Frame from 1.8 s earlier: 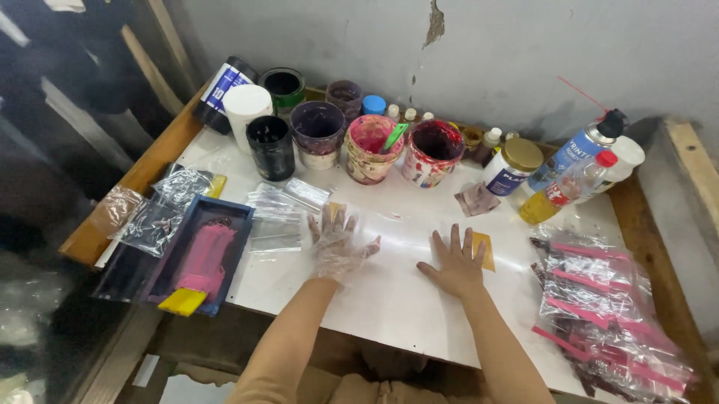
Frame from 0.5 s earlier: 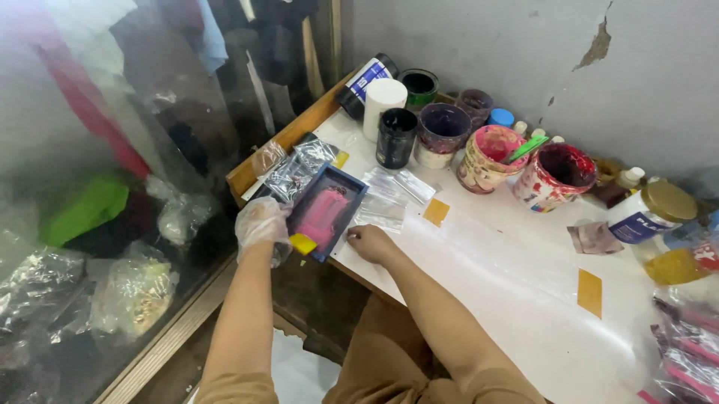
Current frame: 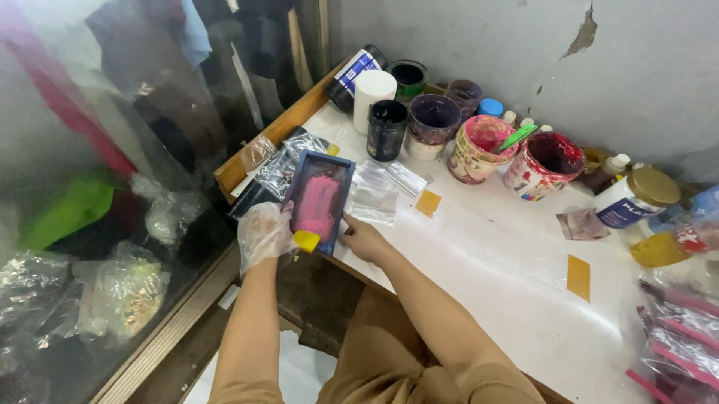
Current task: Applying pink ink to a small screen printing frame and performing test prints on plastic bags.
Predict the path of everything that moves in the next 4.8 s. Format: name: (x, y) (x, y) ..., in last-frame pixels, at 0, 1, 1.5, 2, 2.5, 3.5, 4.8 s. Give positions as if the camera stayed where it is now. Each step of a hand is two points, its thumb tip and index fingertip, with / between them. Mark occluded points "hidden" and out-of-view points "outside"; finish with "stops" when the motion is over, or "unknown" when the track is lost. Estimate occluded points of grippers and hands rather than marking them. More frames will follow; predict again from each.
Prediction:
small blue screen printing frame: (318, 201) (471, 221) (547, 251) (568, 261) (559, 260) (533, 245) (550, 259)
small yellow squeegee: (307, 240) (456, 257) (534, 296) (560, 305) (550, 304) (523, 285) (544, 298)
left hand: (294, 203)/(282, 214) (452, 223)/(433, 226) (515, 261)/(507, 254) (549, 295)/(543, 258) (523, 302)/(525, 260) (505, 275)/(492, 249) (515, 290)/(512, 256)
right hand: (340, 238)/(341, 213) (493, 259)/(490, 235) (572, 289)/(577, 272) (587, 300)/(588, 289) (588, 301)/(588, 292) (547, 299)/(546, 285) (574, 312)/(573, 303)

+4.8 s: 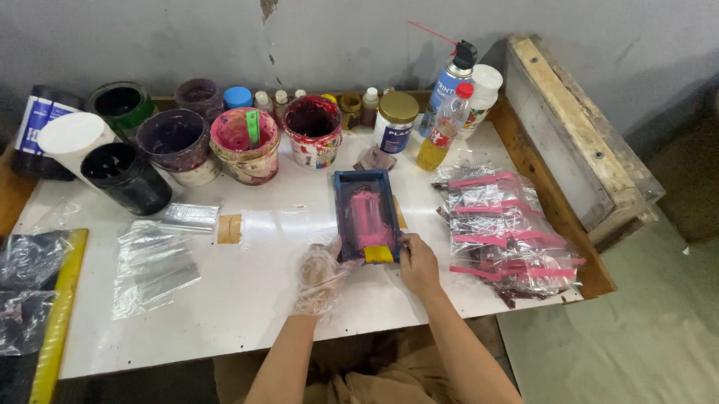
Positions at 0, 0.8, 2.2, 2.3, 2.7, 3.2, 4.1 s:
small yellow squeegee: (377, 255) (379, 255) (381, 225) (379, 228) (368, 243) (379, 202) (359, 196)
left hand: (357, 260)/(340, 231) (359, 258)/(343, 236) (349, 254)/(345, 207) (349, 254)/(344, 208) (356, 262)/(340, 207) stops
right hand: (404, 249)/(400, 242) (403, 251)/(401, 242) (385, 228)/(390, 226) (387, 231)/(390, 229) (376, 249)/(378, 250) (387, 203)/(386, 193) (368, 195)/(363, 198)

